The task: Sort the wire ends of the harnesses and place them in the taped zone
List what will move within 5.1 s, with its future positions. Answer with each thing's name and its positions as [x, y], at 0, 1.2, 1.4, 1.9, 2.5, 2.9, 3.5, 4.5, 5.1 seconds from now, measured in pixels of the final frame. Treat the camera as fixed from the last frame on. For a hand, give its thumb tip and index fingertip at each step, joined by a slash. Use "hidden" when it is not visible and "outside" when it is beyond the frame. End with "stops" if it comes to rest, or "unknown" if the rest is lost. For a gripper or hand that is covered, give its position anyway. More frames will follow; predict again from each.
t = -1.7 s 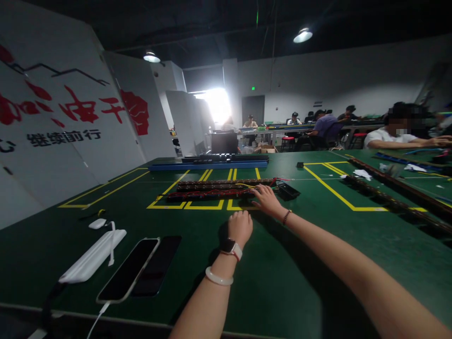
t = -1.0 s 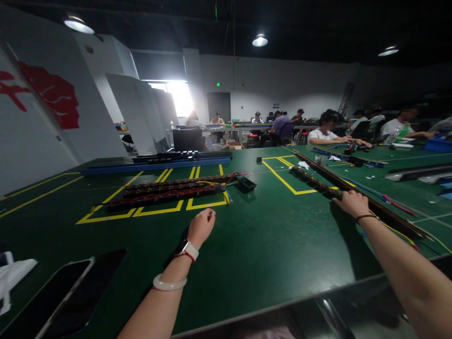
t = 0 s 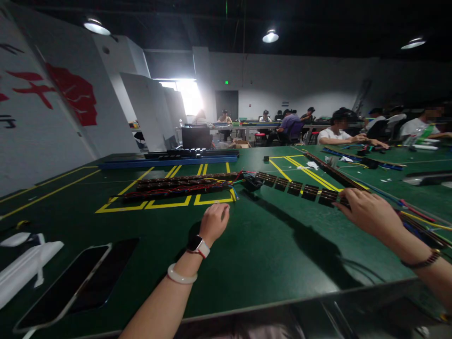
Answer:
long dark harness strip with yellow, blue and red wire ends: [305, 191] [186, 216] stops
left hand: [228, 210]/[229, 208] [210, 206]/[207, 206] [222, 246]/[222, 245] [238, 337]/[234, 335] [235, 338]/[235, 317] outside/[238, 338] outside/[233, 330] outside/[234, 334] [207, 293]/[210, 282]
right hand: [335, 204]/[342, 199] [223, 234]/[214, 229] [235, 258]/[226, 257] outside outside outside/[232, 335] [234, 338]/[227, 326] outside [233, 245]/[231, 239]

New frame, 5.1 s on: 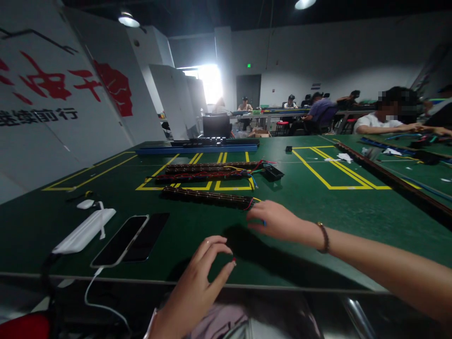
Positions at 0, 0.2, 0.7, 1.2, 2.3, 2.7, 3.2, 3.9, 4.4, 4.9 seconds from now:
long dark harness strip with yellow, blue and red wire ends: [208, 198] [209, 197] [201, 195] [198, 196] stops
left hand: [228, 264]/[230, 256] [226, 253]/[225, 260] [243, 221]/[248, 225] [247, 201]/[250, 205] [245, 206]/[250, 206] [245, 207]/[247, 212] [244, 206]/[248, 211] [244, 206]/[247, 208] stops
right hand: [251, 228]/[250, 222] [260, 212]/[263, 202] [245, 208]/[248, 206] [246, 204]/[248, 207] [241, 213]/[238, 202] [249, 209]/[251, 213] [251, 200]/[257, 202] [251, 215]/[248, 215] [231, 186]/[231, 186] [218, 193]/[218, 188]

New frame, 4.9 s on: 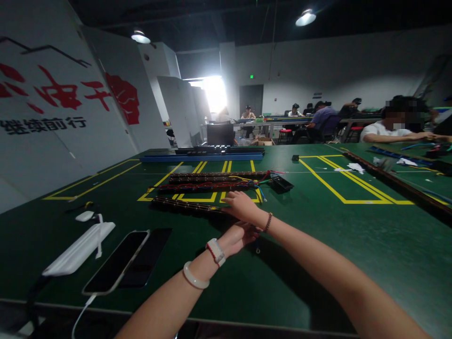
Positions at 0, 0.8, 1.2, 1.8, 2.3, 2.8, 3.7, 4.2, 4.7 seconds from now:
left hand: [253, 222]/[258, 224] [252, 227]/[249, 241] [250, 229]/[250, 239] [234, 209]/[252, 230] [246, 216]/[252, 225] [251, 224]/[253, 226] [253, 222]/[256, 227] [252, 221]/[252, 232] [251, 222]/[255, 227]
right hand: [224, 207]/[224, 202] [260, 217]/[259, 217] [259, 215]/[259, 216] [260, 218]/[259, 218] [255, 219]/[258, 223] [253, 224]/[261, 230] [257, 228]/[256, 229] [253, 232]/[254, 232] [258, 233]/[262, 231]

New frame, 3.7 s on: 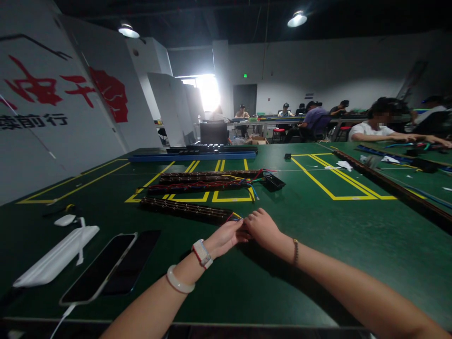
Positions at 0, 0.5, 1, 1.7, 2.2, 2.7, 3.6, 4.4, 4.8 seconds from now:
left hand: [245, 221]/[248, 226] [244, 220]/[244, 231] [243, 221]/[247, 226] [242, 220]/[245, 227] [242, 220]/[248, 228] [240, 223]/[247, 226] [243, 228]/[251, 229] [243, 225]/[247, 227] [243, 225]/[245, 235]
right hand: [249, 227]/[248, 228] [245, 231]/[246, 231] [249, 232]/[254, 230] [256, 214]/[261, 216] [254, 214]/[259, 213] [249, 229]/[248, 230] [237, 211]/[234, 208] [232, 207]/[231, 203] [253, 219]/[252, 219]

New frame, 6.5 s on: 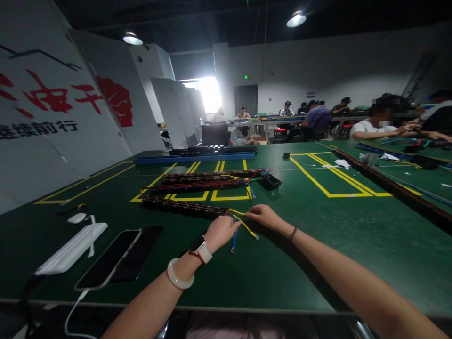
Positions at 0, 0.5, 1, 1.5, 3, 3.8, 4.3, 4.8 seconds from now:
left hand: [242, 223]/[234, 230] [242, 219]/[240, 223] [239, 216]/[239, 222] [239, 217]/[241, 223] [238, 216]/[240, 224] [236, 217]/[241, 220] [239, 219]/[246, 223] [242, 221]/[245, 224]
right hand: [247, 215]/[247, 217] [239, 221]/[245, 222] [239, 223]/[244, 222] [240, 220]/[241, 223] [250, 210]/[257, 210] [243, 225]/[239, 224] [235, 206]/[235, 204] [213, 204]/[213, 205]

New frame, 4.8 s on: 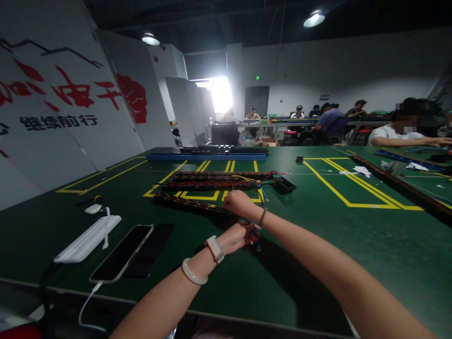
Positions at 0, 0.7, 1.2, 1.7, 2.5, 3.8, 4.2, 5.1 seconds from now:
left hand: [256, 225]/[259, 229] [255, 226]/[259, 228] [252, 224]/[250, 234] [248, 228]/[239, 234] [241, 207]/[238, 205] [251, 221]/[245, 223] [250, 223]/[251, 227] [250, 216]/[252, 228]
right hand: [226, 205]/[225, 206] [257, 213]/[257, 214] [261, 218]/[259, 219] [260, 218]/[259, 220] [260, 219]/[259, 220] [258, 223]/[256, 223] [254, 226]/[255, 224] [253, 228]/[256, 227]

